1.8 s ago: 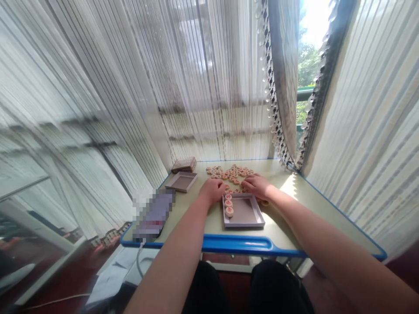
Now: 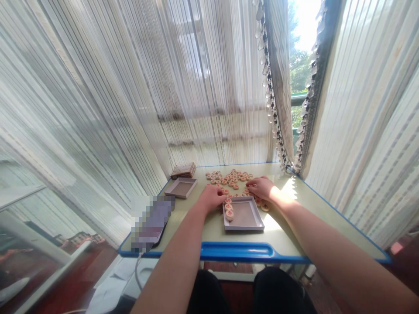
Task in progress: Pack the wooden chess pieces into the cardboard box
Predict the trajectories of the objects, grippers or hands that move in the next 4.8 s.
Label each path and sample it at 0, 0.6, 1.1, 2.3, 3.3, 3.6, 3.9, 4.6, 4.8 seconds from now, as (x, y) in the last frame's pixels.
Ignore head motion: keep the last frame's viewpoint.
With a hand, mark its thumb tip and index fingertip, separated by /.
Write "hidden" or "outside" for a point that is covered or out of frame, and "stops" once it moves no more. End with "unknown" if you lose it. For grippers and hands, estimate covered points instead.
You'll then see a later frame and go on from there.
round wooden chess piece: hidden (252, 187) (238, 200) (236, 215) (233, 216) (232, 216) (230, 217) stops
right hand: (249, 186)/(247, 187) (251, 186)/(250, 183) (241, 206)/(235, 200) (241, 218)/(239, 212) (238, 216)/(236, 210) (236, 216)/(236, 210) (235, 218)/(235, 211) (231, 216)/(231, 206) (232, 215)/(232, 206)

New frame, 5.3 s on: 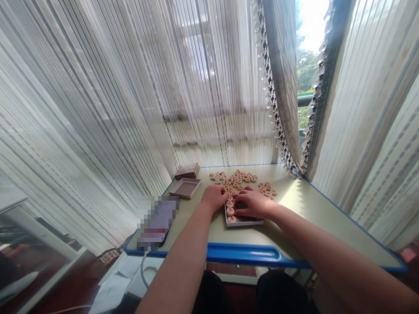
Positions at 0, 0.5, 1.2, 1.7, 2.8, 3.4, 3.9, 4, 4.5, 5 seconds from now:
right hand: (235, 214)/(236, 208) (236, 220)/(234, 209) (237, 220)/(235, 210) (237, 220)/(234, 210) (238, 217)/(231, 203) (239, 215)/(231, 202) (238, 214)/(230, 201) (238, 214)/(230, 201) (239, 214)/(230, 199) (239, 211)/(232, 204)

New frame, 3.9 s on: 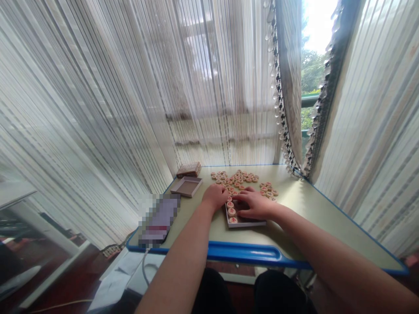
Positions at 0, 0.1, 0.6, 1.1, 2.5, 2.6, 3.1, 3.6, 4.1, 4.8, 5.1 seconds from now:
left hand: (225, 192)/(225, 197) (225, 192)/(225, 197) (225, 192)/(225, 197) (225, 191)/(225, 197) (221, 187)/(222, 191) (220, 186)/(221, 189) (221, 193)/(229, 193) (218, 193)/(227, 188) (218, 186)/(223, 184) (218, 184)/(221, 188) (212, 192)/(216, 186)
right hand: (240, 214)/(232, 200) (240, 214)/(232, 200) (240, 213)/(231, 199) (241, 210)/(233, 203) (251, 184)/(249, 188) (253, 183)/(251, 189) (252, 186)/(249, 187) (257, 189)/(249, 188) (254, 188)/(248, 186) (255, 191)/(251, 191) (256, 193)/(253, 193)

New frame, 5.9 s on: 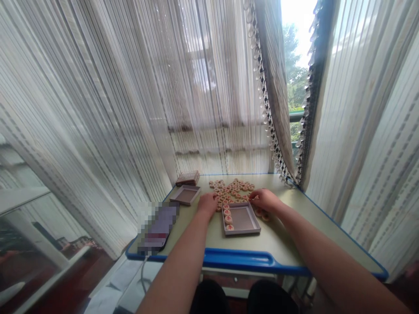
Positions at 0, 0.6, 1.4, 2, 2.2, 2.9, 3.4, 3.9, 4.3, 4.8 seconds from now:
round wooden chess piece: hidden hidden hidden hidden (251, 198) (240, 211) (240, 219) stops
left hand: (216, 198)/(217, 198) (213, 196)/(217, 196) (212, 199)/(217, 195) (208, 192)/(213, 191) (211, 193)/(216, 193) (220, 194)/(223, 196) (219, 194)/(221, 192) (219, 194)/(222, 194) (221, 194)/(221, 198) (221, 201)/(221, 203)
right hand: (251, 200)/(249, 200) (255, 198)/(250, 198) (250, 201)/(249, 200) (250, 202)/(251, 200) (251, 201)/(249, 199) (239, 216)/(240, 211) (241, 221)/(240, 218) (240, 223)/(241, 220) (240, 223)/(240, 220) (239, 220)/(240, 217)

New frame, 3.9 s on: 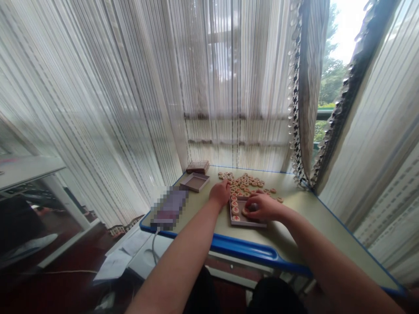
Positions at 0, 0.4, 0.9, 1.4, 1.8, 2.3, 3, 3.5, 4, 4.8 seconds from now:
round wooden chess piece: (245, 211) (244, 211) (244, 209) (235, 217) stops
left hand: (228, 185)/(230, 185) (229, 185)/(228, 189) (228, 191)/(229, 194) (228, 189)/(228, 193) (229, 190)/(229, 194) (229, 189)/(229, 193) (229, 189)/(231, 191) (230, 190)/(232, 193) (227, 188)/(231, 187) (220, 188)/(225, 181)
right hand: (246, 214)/(247, 212) (246, 214)/(246, 212) (246, 211)/(246, 209) (238, 219)/(238, 217) (237, 218)/(238, 216) (239, 218)/(238, 217) (252, 186)/(251, 189) (273, 185)/(273, 179) (269, 191)/(269, 193) (265, 194)/(260, 191)

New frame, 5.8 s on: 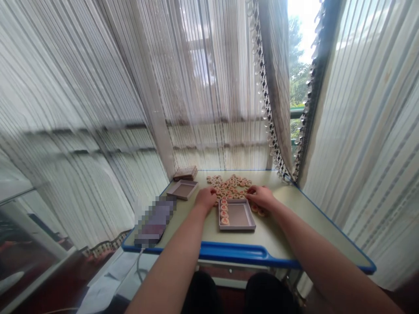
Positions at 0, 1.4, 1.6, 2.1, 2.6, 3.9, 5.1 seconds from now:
left hand: (214, 195)/(217, 194) (215, 194)/(217, 192) (215, 194)/(217, 192) (215, 194)/(217, 191) (214, 194)/(217, 191) (207, 185)/(211, 182) (208, 186)/(213, 186)
right hand: (247, 195)/(248, 194) (265, 192)/(260, 188) (261, 191)/(259, 188) (257, 191)/(255, 191) (256, 190)/(255, 188) (241, 191)/(236, 190) (227, 185)/(226, 184)

